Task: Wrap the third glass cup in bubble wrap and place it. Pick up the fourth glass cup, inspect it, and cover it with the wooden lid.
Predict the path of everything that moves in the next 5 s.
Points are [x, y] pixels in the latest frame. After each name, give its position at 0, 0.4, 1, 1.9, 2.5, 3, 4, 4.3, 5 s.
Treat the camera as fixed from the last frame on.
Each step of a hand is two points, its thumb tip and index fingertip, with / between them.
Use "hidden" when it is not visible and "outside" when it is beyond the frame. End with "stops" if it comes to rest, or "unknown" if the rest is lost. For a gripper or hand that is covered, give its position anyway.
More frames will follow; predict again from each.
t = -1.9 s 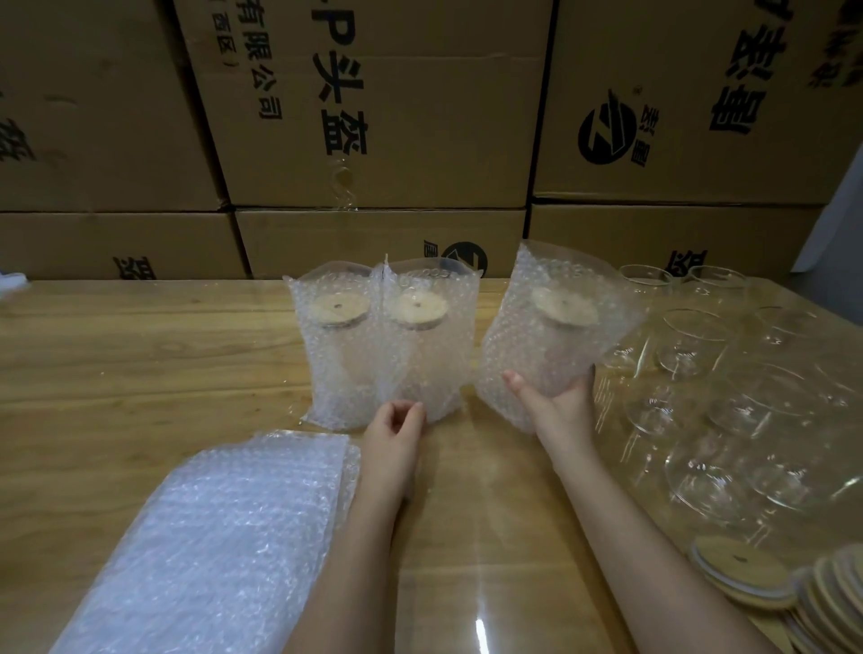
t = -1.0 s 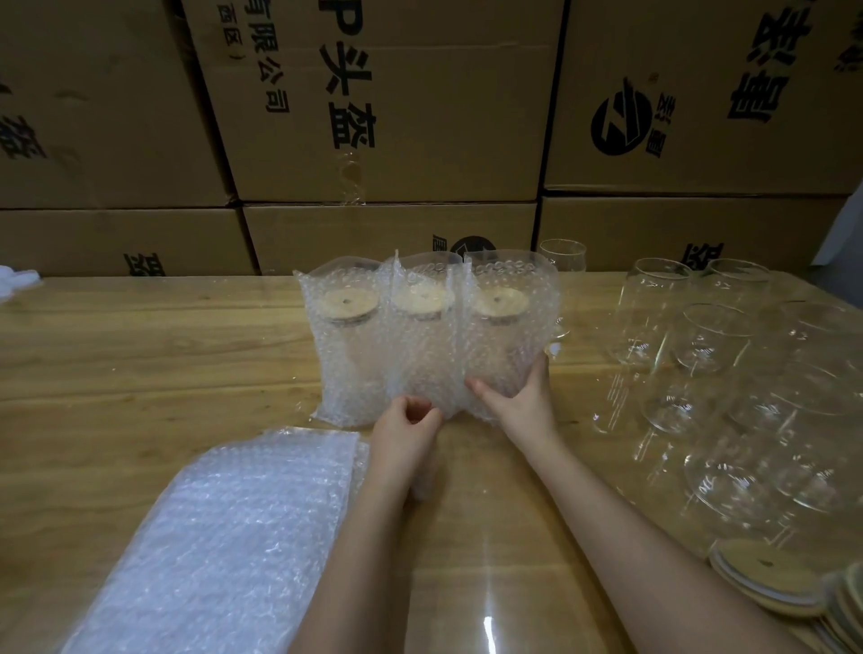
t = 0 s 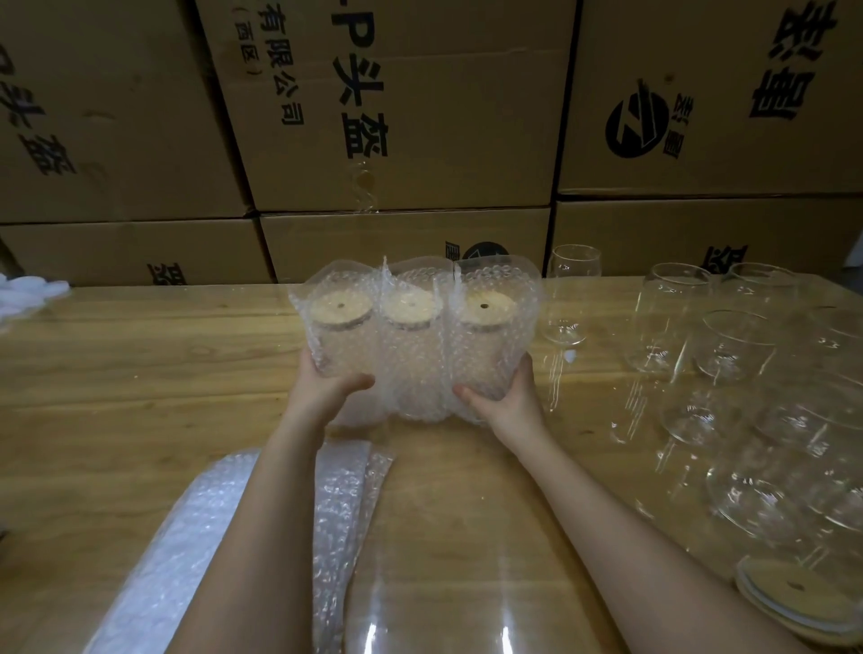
clear glass cup: [570, 294] [570, 294] [570, 294] [571, 297] [579, 369] [530, 426] [514, 416] [513, 411] [502, 415]
left hand: [373, 372]/[323, 338] [370, 369]/[310, 340] [462, 423]/[467, 435] [475, 426]/[471, 452] [501, 449]/[497, 456] [540, 487]/[493, 403] [519, 447]/[521, 393] [522, 443]/[526, 396] [475, 414]/[495, 409]
right hand: [452, 389]/[503, 350] [456, 396]/[504, 347] [525, 385]/[550, 355] [577, 300]/[575, 287] [585, 369]/[574, 382] [551, 371]/[549, 357] [523, 440]/[548, 387] [537, 444]/[547, 392] [512, 459]/[480, 434]

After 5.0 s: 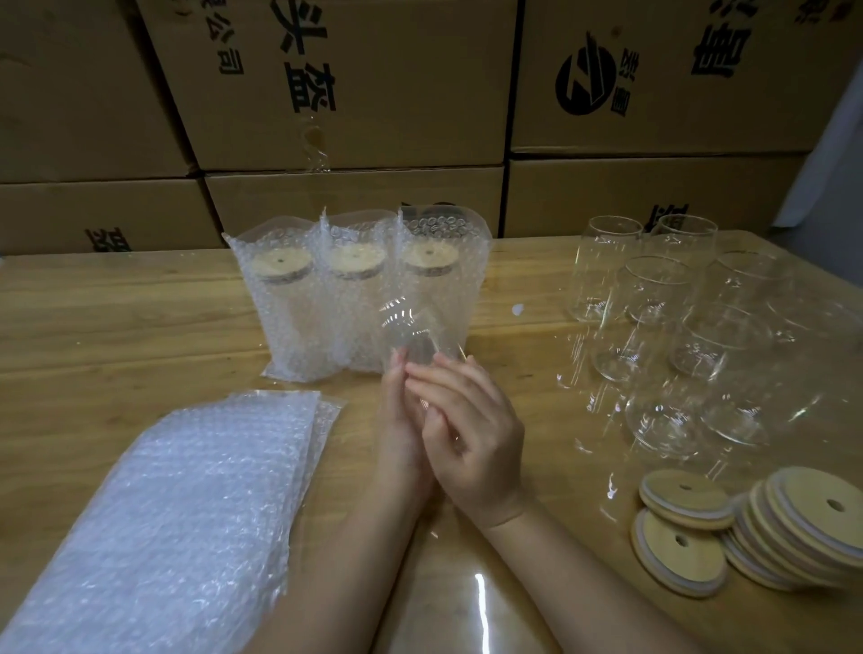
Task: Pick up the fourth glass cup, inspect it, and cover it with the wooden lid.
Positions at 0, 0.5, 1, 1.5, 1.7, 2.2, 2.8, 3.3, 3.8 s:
clear glass cup: [427, 351] [453, 360] [453, 367] [477, 398] [481, 402] [472, 392] [495, 398] [490, 392] [482, 347]
left hand: [410, 355]/[433, 353] [485, 390]/[406, 327] [477, 394]/[407, 318] [507, 437]/[447, 333] [515, 434]/[463, 350] [506, 429]/[451, 347] [514, 426]/[453, 350] [517, 437]/[457, 351] [485, 390]/[427, 327]
right hand: [439, 391]/[412, 372] [468, 372]/[449, 366] [451, 379]/[415, 405] [490, 374]/[476, 374] [499, 367]/[476, 361] [487, 366]/[452, 394] [490, 380]/[481, 380] [490, 357]/[458, 370] [480, 388]/[451, 380]

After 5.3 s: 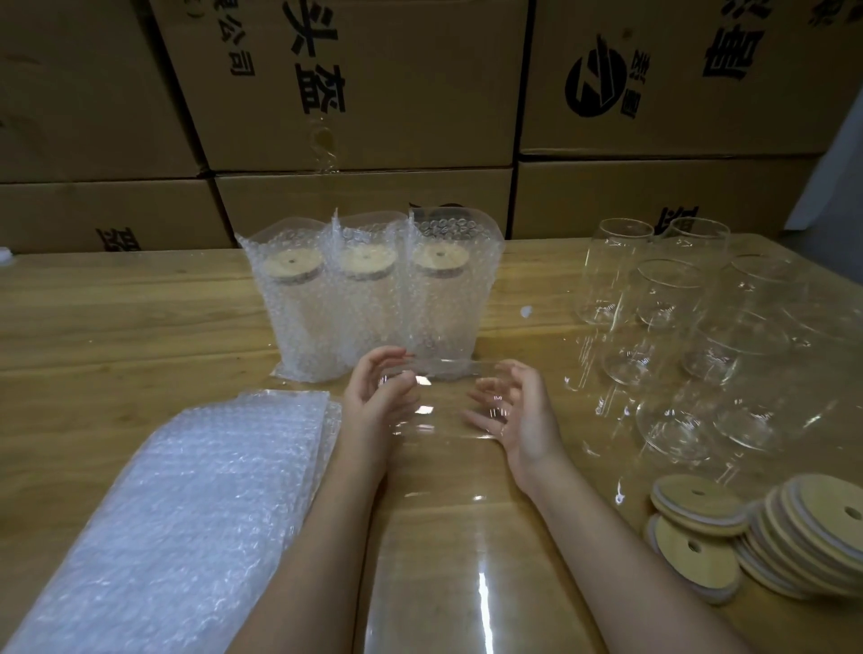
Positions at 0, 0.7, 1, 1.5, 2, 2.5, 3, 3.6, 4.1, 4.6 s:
clear glass cup: [445, 398] [454, 395] [444, 402] [440, 401] [439, 391] [417, 369] [451, 392] [434, 368] [455, 401] [487, 401]
left hand: [415, 376]/[407, 354] [408, 361]/[417, 350] [392, 362]/[423, 370] [381, 365]/[407, 358] [370, 359]/[400, 358] [345, 360]/[376, 357] [383, 362]/[403, 357] [362, 361]/[371, 351] [411, 372]/[414, 340] [474, 398]/[486, 364]
right hand: [505, 368]/[490, 364] [496, 369]/[493, 337] [444, 412]/[451, 366] [460, 385]/[458, 355] [501, 363]/[484, 354] [473, 375]/[461, 374] [506, 365]/[494, 391] [497, 367]/[501, 334] [517, 365]/[489, 349] [536, 362]/[521, 364]

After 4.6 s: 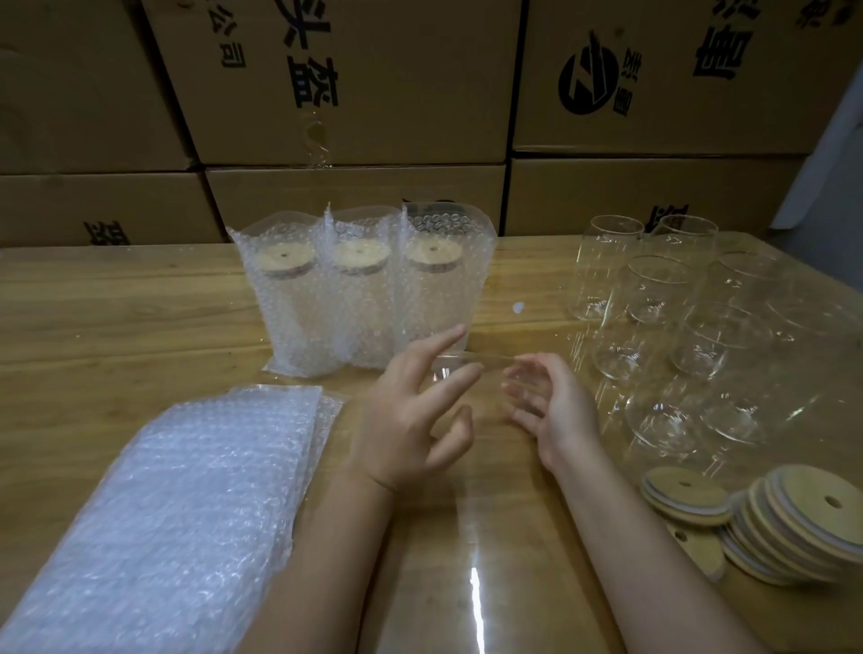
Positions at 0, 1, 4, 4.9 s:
clear glass cup: [479, 395] [498, 377] [443, 381] [447, 379]
round wooden lid: [686, 492] [686, 492] [467, 267] [449, 313]
left hand: [466, 392]/[478, 358] [518, 415]/[453, 319] [463, 256]/[457, 236] [459, 309]/[448, 305]
right hand: [528, 356]/[513, 358] [515, 358]/[468, 342] [420, 423]/[466, 346] [419, 423]/[465, 339]

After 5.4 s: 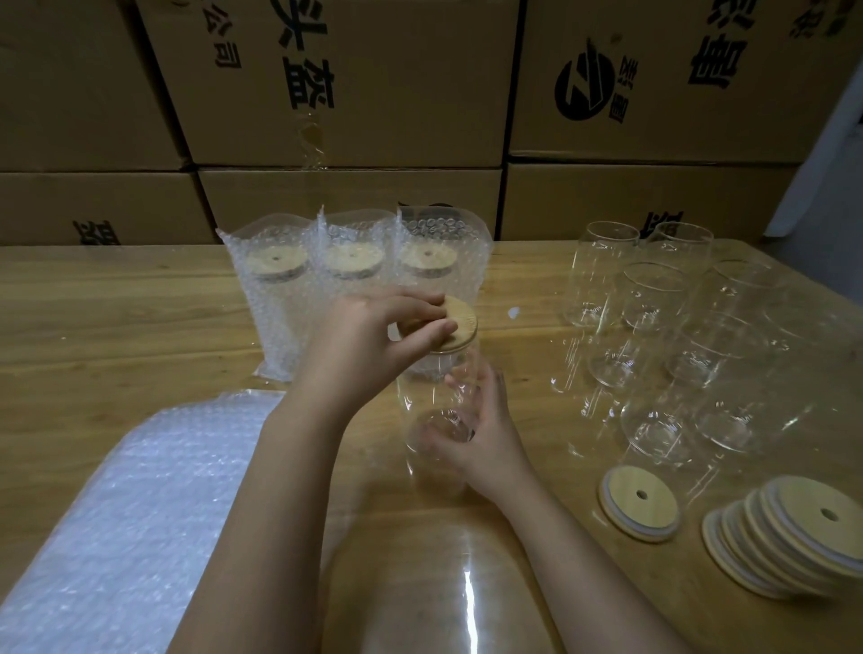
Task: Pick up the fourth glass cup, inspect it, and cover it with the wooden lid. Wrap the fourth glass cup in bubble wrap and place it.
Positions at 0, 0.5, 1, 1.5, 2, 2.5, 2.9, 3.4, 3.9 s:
left hand: [449, 323]/[445, 312] [470, 360]/[443, 287] [450, 362]/[437, 299] [435, 346]/[439, 336] [452, 394]/[429, 357] [451, 396]/[420, 357] [443, 389]/[421, 357] [305, 390]/[286, 389] [293, 433]/[260, 419]
right hand: [412, 432]/[456, 348] [411, 429]/[460, 346] [410, 430]/[463, 345] [446, 396]/[458, 341] [424, 314]/[414, 302] [463, 317]/[444, 294] [473, 371]/[446, 365] [473, 382]/[451, 379] [472, 383]/[452, 379]

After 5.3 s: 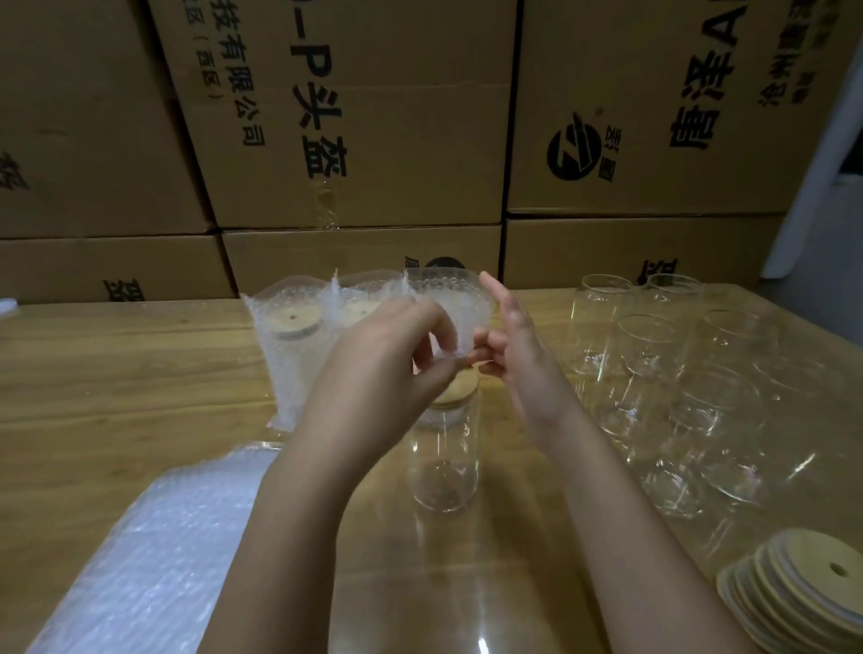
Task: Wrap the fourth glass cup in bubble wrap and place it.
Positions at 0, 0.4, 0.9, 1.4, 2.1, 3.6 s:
bubble wrap pouch: [456, 330] [410, 335] [436, 352] [427, 366] [413, 400] [414, 391]
left hand: [470, 359]/[456, 356] [498, 403]/[487, 392] [407, 327]/[402, 351] [429, 318]/[425, 315] [407, 315]/[409, 346] [435, 353]/[412, 359]
right hand: [507, 294]/[473, 270] [460, 327]/[448, 317] [485, 302]/[490, 296] [474, 305]/[489, 308] [441, 313]/[406, 335] [439, 338]/[445, 350]

